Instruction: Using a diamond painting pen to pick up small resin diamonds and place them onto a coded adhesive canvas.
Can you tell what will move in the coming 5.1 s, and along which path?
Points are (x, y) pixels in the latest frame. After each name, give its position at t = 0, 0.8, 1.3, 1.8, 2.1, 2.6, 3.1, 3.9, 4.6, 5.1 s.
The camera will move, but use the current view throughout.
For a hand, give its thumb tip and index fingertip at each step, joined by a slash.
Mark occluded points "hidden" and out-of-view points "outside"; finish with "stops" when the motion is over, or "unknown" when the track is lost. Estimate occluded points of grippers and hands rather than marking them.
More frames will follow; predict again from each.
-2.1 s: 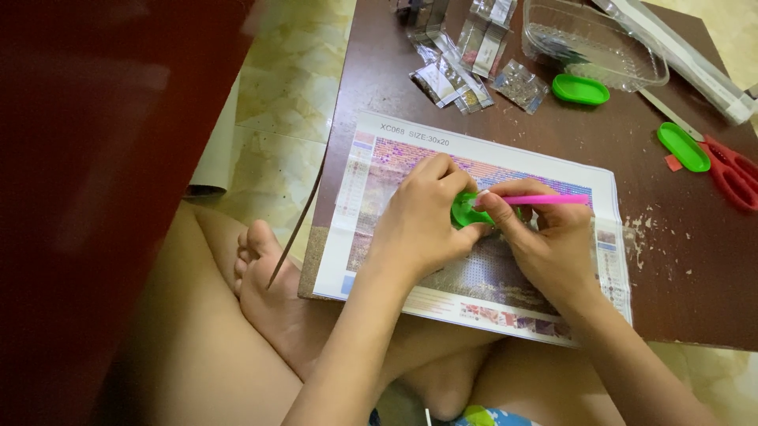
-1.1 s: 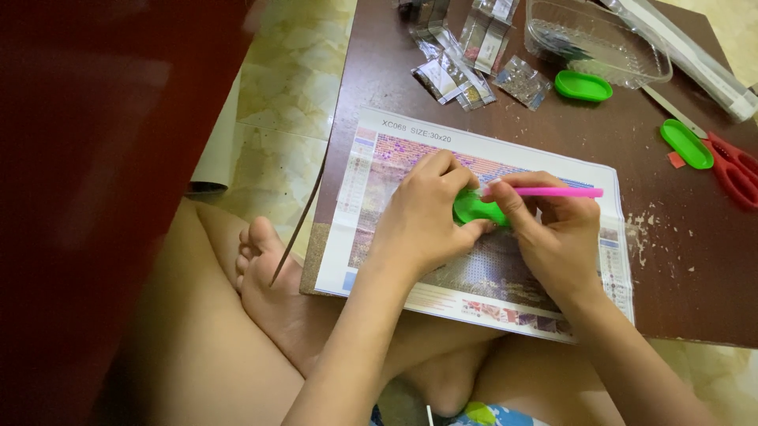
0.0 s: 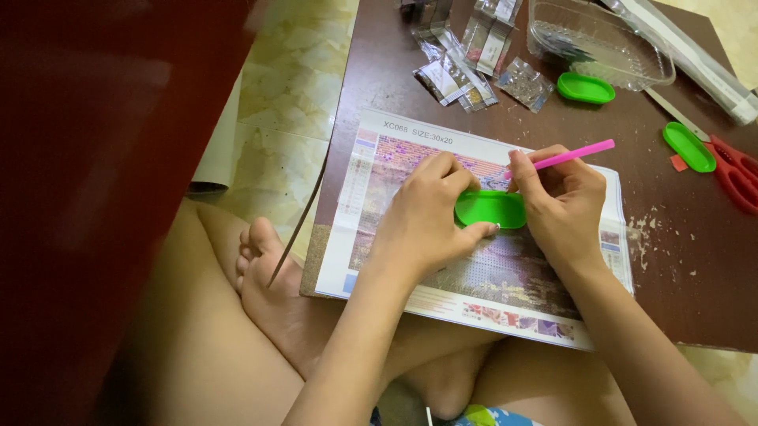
pink diamond painting pen: (557, 159) (557, 159) (600, 167) (658, 206) (625, 178) (587, 177) (597, 177) (636, 258) stops
green oval plastic tray: (490, 209) (491, 209) (494, 209) (504, 211) (501, 213) (496, 214) (498, 215) (513, 235) (508, 235) (501, 229)
left hand: (487, 235)/(472, 194) (488, 235)/(472, 196) (488, 228)/(471, 199) (496, 230)/(484, 197) (490, 238)/(482, 201) (488, 240)/(477, 201) (489, 239)/(479, 202) (508, 230)/(493, 210) (515, 249)/(501, 208) (505, 247)/(503, 210)
right hand: (515, 153)/(513, 169) (515, 153)/(513, 168) (549, 153)/(547, 147) (579, 188)/(554, 180) (547, 171)/(545, 178) (531, 169)/(530, 178) (534, 166)/(535, 175) (537, 253)/(539, 239) stops

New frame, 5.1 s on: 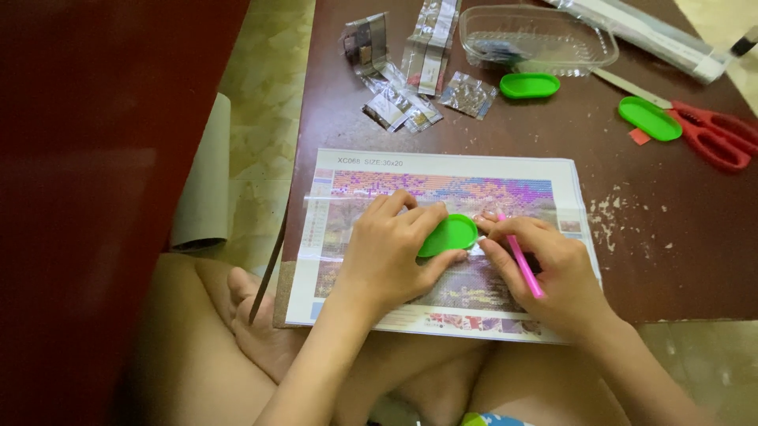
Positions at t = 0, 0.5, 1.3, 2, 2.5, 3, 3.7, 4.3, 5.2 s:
pink diamond painting pen: (519, 254) (527, 185) (460, 154) stops
small packet of blue resin diamonds: (496, 52) (496, 52) (496, 52) (503, 66) (509, 12) (436, 171) (394, 197) (391, 220) (446, 169)
left hand: (458, 251)/(446, 216) (463, 241)/(429, 188) (459, 231)/(422, 186) (454, 232)/(420, 187) (443, 226)/(419, 186) (449, 231)/(418, 190) (460, 232)/(398, 168) (458, 245)/(407, 168) (427, 206)/(402, 192)
right hand: (488, 252)/(491, 239) (532, 193)/(520, 166) (480, 81)/(498, 47) (498, 71)/(498, 70) (531, 10)/(523, 6) (441, 157)/(460, 164) (412, 181)/(427, 195) (422, 190)/(399, 186) (472, 160)/(475, 160)

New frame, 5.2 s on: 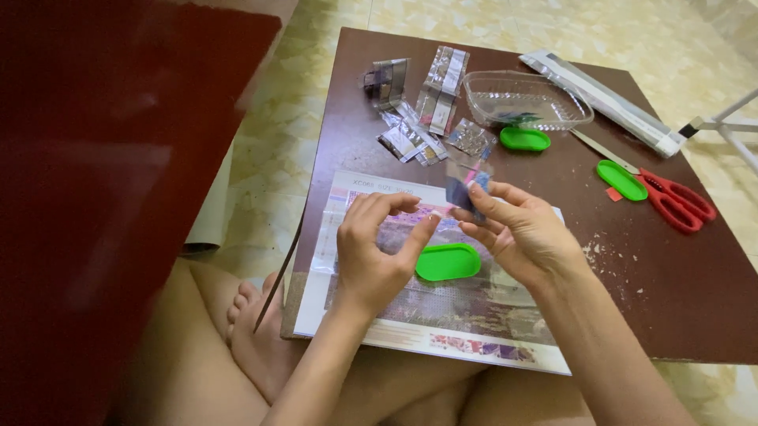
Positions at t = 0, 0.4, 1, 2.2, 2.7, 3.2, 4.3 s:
small packet of blue resin diamonds: (467, 189) (478, 207) (468, 233) (473, 235) (472, 235) (471, 237) (486, 227)
left hand: (440, 220)/(419, 206) (424, 209)/(421, 208) (442, 240)/(434, 239) (446, 234)/(439, 235) (447, 240)/(440, 238) (446, 242)/(440, 241) (446, 227)/(441, 228)
right hand: (477, 188)/(478, 189) (482, 203)/(495, 199) (466, 241)/(479, 216) (472, 244)/(485, 219) (469, 248)/(483, 220) (466, 251)/(480, 224) (484, 235)/(497, 218)

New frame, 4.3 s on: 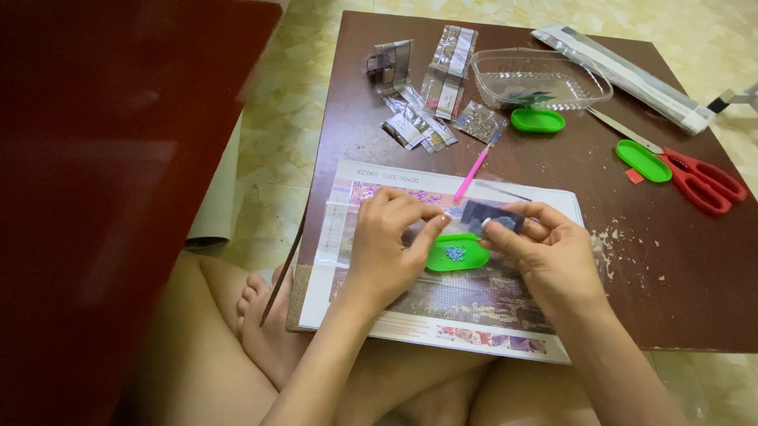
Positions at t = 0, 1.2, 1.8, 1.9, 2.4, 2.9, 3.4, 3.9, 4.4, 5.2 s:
pink diamond painting pen: (471, 174) (471, 174) (471, 174) (471, 174) (471, 174) (471, 174) (471, 174) (471, 174) (471, 174) (488, 145)
small packet of blue resin diamonds: (491, 218) (428, 187) (427, 175) (427, 176) (433, 184) (442, 194) (539, 60) (517, 86) (518, 95) (518, 95)
left hand: (448, 220)/(443, 222) (420, 198)/(422, 186) (414, 192)/(413, 204) (413, 193)/(413, 205) (419, 208)/(418, 208) (422, 214)/(422, 208) (419, 206)/(407, 187) (414, 204)/(406, 187) (404, 212)/(410, 187) (411, 212)/(412, 197)
right hand: (489, 226)/(503, 208) (461, 207)/(446, 197) (488, 182)/(472, 191) (489, 174)/(487, 165) (447, 194)/(465, 137) (466, 183)/(466, 168) (567, 69)/(570, 59) (545, 90)/(542, 75) (503, 145)/(493, 125) (502, 155)/(502, 147)

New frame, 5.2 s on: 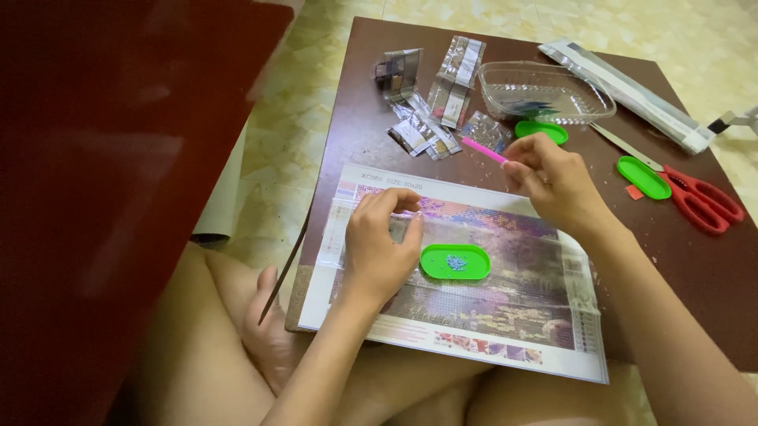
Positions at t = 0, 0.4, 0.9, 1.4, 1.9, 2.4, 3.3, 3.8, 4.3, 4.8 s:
pink diamond painting pen: (495, 156) (530, 166) (481, 259) (461, 261) (466, 263) (481, 225) (476, 259) (474, 259) (499, 231) (496, 218)
green oval plastic tray: (455, 262) (455, 262) (455, 262) (455, 256) (455, 257) (479, 225) (463, 256) (461, 256) (493, 234) (500, 219)
left hand: (416, 219)/(418, 204) (412, 221)/(415, 203) (414, 218)/(415, 204) (415, 217)/(414, 205) (415, 218)/(415, 205) (417, 216)/(415, 205) (403, 204)/(401, 190) (439, 200)/(440, 199) (438, 205)/(436, 206) (441, 217)/(442, 217)
right hand: (508, 167)/(508, 159) (525, 177)/(513, 186) (448, 290)/(455, 239) (444, 290)/(446, 246) (444, 287)/(447, 248) (465, 254)/(471, 210) (451, 280)/(454, 240) (450, 284)/(451, 241) (481, 261)/(489, 218) (483, 242)/(496, 203)

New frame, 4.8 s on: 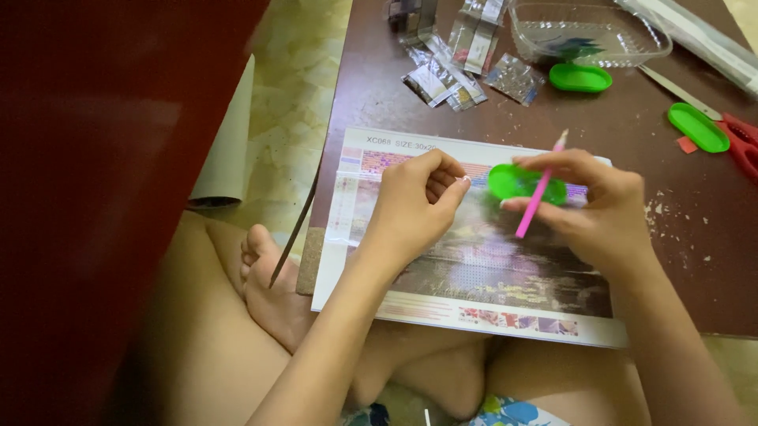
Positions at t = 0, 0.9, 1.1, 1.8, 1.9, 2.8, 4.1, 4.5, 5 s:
pink diamond painting pen: (541, 186) (503, 212) (500, 214) (496, 212) (495, 212) (504, 217) (504, 223) stops
green oval plastic tray: (528, 186) (491, 209) (490, 211) (489, 206) (489, 206) (496, 215) (497, 219) (502, 226) (497, 217)
left hand: (461, 186)/(462, 186) (491, 243)/(468, 163) (488, 242)/(466, 169) (475, 232)/(462, 169) (474, 231)/(461, 170) (476, 236)/(463, 181) (476, 239)/(463, 188) (475, 239)/(467, 191) (470, 230)/(469, 197)
right hand: (509, 213)/(525, 168) (486, 235)/(488, 194) (478, 228)/(483, 197) (475, 222)/(481, 193) (473, 223)/(480, 193) (478, 230)/(488, 199) (481, 234)/(488, 201) (479, 239)/(492, 205) (481, 241)/(489, 207)

